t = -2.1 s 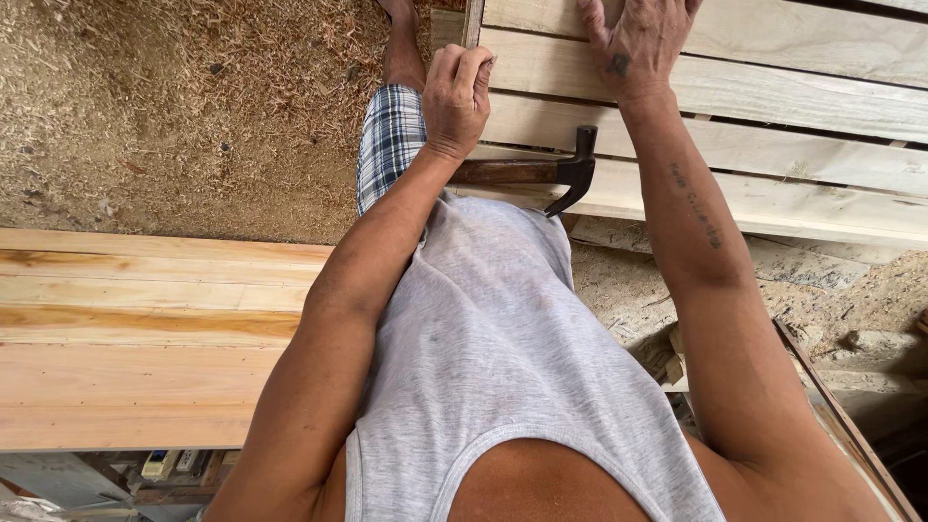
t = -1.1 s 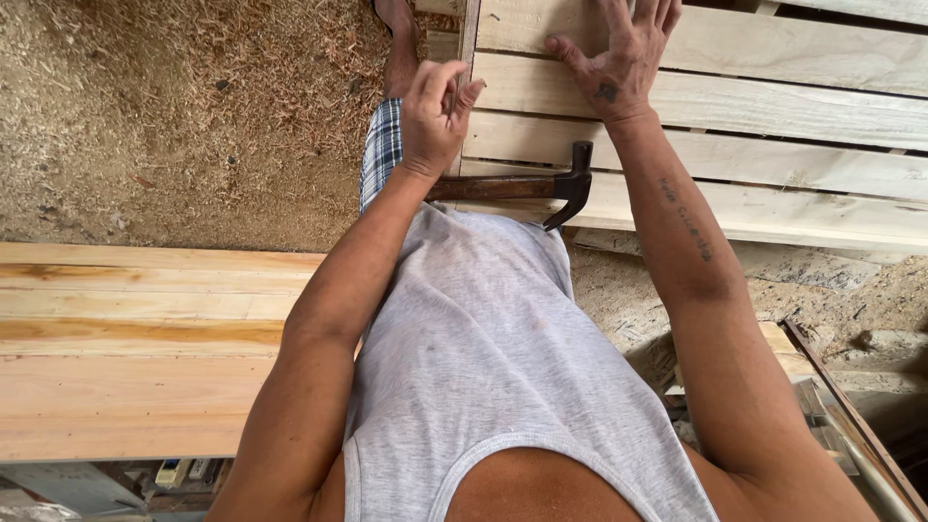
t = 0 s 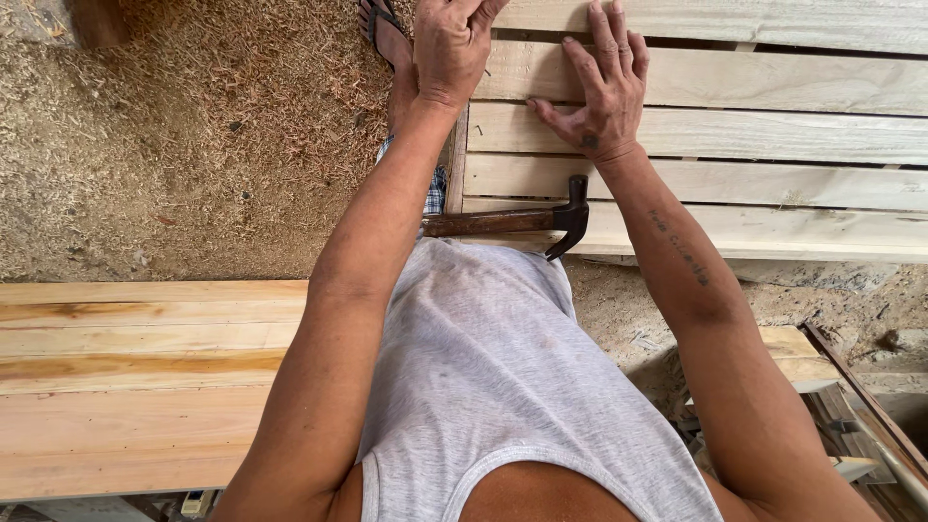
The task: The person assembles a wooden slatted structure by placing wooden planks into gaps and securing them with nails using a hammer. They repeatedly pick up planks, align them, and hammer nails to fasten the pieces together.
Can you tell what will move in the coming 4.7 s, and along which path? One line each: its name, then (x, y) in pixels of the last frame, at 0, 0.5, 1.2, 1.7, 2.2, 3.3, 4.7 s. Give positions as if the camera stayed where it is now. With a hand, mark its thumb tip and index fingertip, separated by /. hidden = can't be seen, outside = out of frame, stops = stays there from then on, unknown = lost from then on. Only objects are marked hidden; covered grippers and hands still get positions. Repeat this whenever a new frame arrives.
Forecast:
claw hammer with wooden handle: (522, 220) (522, 220) (522, 220) (522, 220) (522, 220) (530, 219) (413, 181)

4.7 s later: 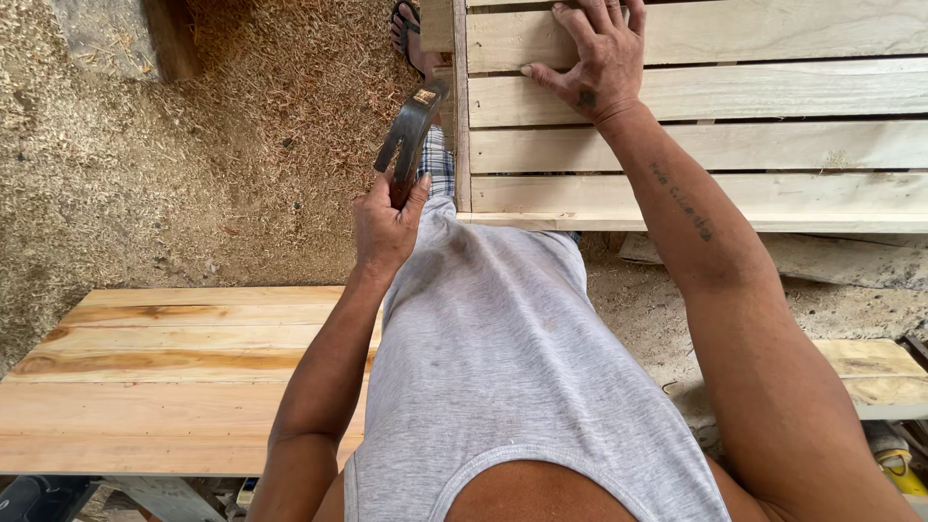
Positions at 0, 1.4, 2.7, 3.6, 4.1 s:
claw hammer with wooden handle: (406, 152) (454, 84) (414, 180) (382, 135) (365, 108)
left hand: (427, 181)/(417, 183) (466, 129)/(440, 131) (446, 132)/(428, 129) (400, 158)/(388, 174) (385, 136)/(372, 154)

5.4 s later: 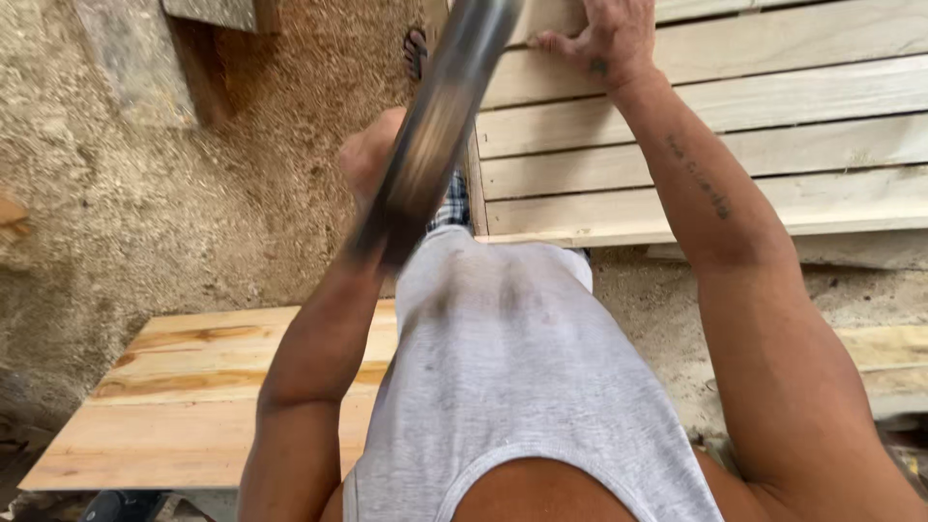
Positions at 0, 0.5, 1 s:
claw hammer with wooden handle: (428, 138) (445, 100) (407, 135)
left hand: (446, 107)/(437, 114) (452, 122)/(441, 133) (429, 172)/(423, 189)

